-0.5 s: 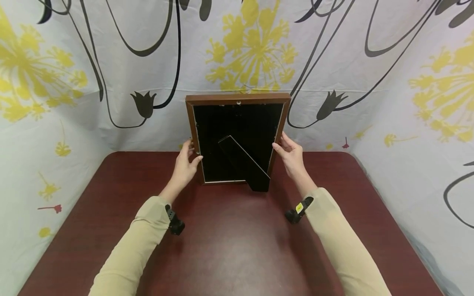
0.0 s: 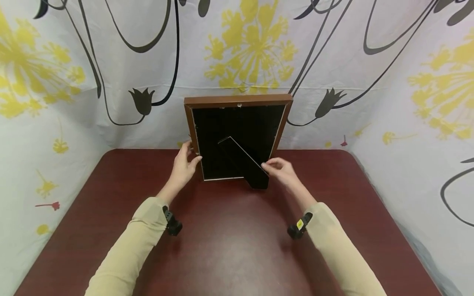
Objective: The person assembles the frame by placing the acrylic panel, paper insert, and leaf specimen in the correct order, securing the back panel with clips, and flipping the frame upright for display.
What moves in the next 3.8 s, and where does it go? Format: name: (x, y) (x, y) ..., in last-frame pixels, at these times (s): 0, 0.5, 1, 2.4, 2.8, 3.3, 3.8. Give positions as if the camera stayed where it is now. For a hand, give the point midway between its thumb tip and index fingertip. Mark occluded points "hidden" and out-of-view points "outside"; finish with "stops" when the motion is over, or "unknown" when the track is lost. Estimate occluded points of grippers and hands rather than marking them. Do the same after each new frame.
wooden picture frame with leaves: (237, 141) (234, 141) (237, 143) (244, 148) stops
left hand: (201, 149) (201, 156) (205, 161) (207, 172) (204, 174) stops
right hand: (269, 163) (266, 174) (268, 175) (275, 180) (280, 161) (279, 141) (276, 138)

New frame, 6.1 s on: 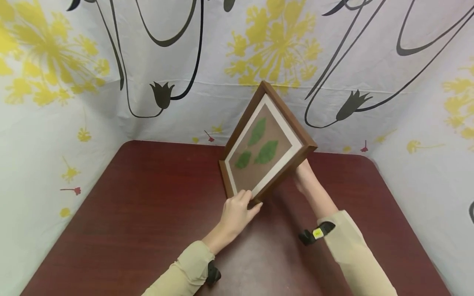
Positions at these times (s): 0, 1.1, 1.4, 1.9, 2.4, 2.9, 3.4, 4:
wooden picture frame with leaves: (261, 148) (263, 150) (260, 151) (256, 152) (250, 150) (248, 152) (249, 152) hidden
left hand: (261, 203) (230, 164) (218, 154) (213, 157) (212, 163) (210, 167) (210, 167) unknown
right hand: (289, 147) (297, 157) (302, 150) (301, 142) (296, 136) (295, 134) (298, 140) unknown

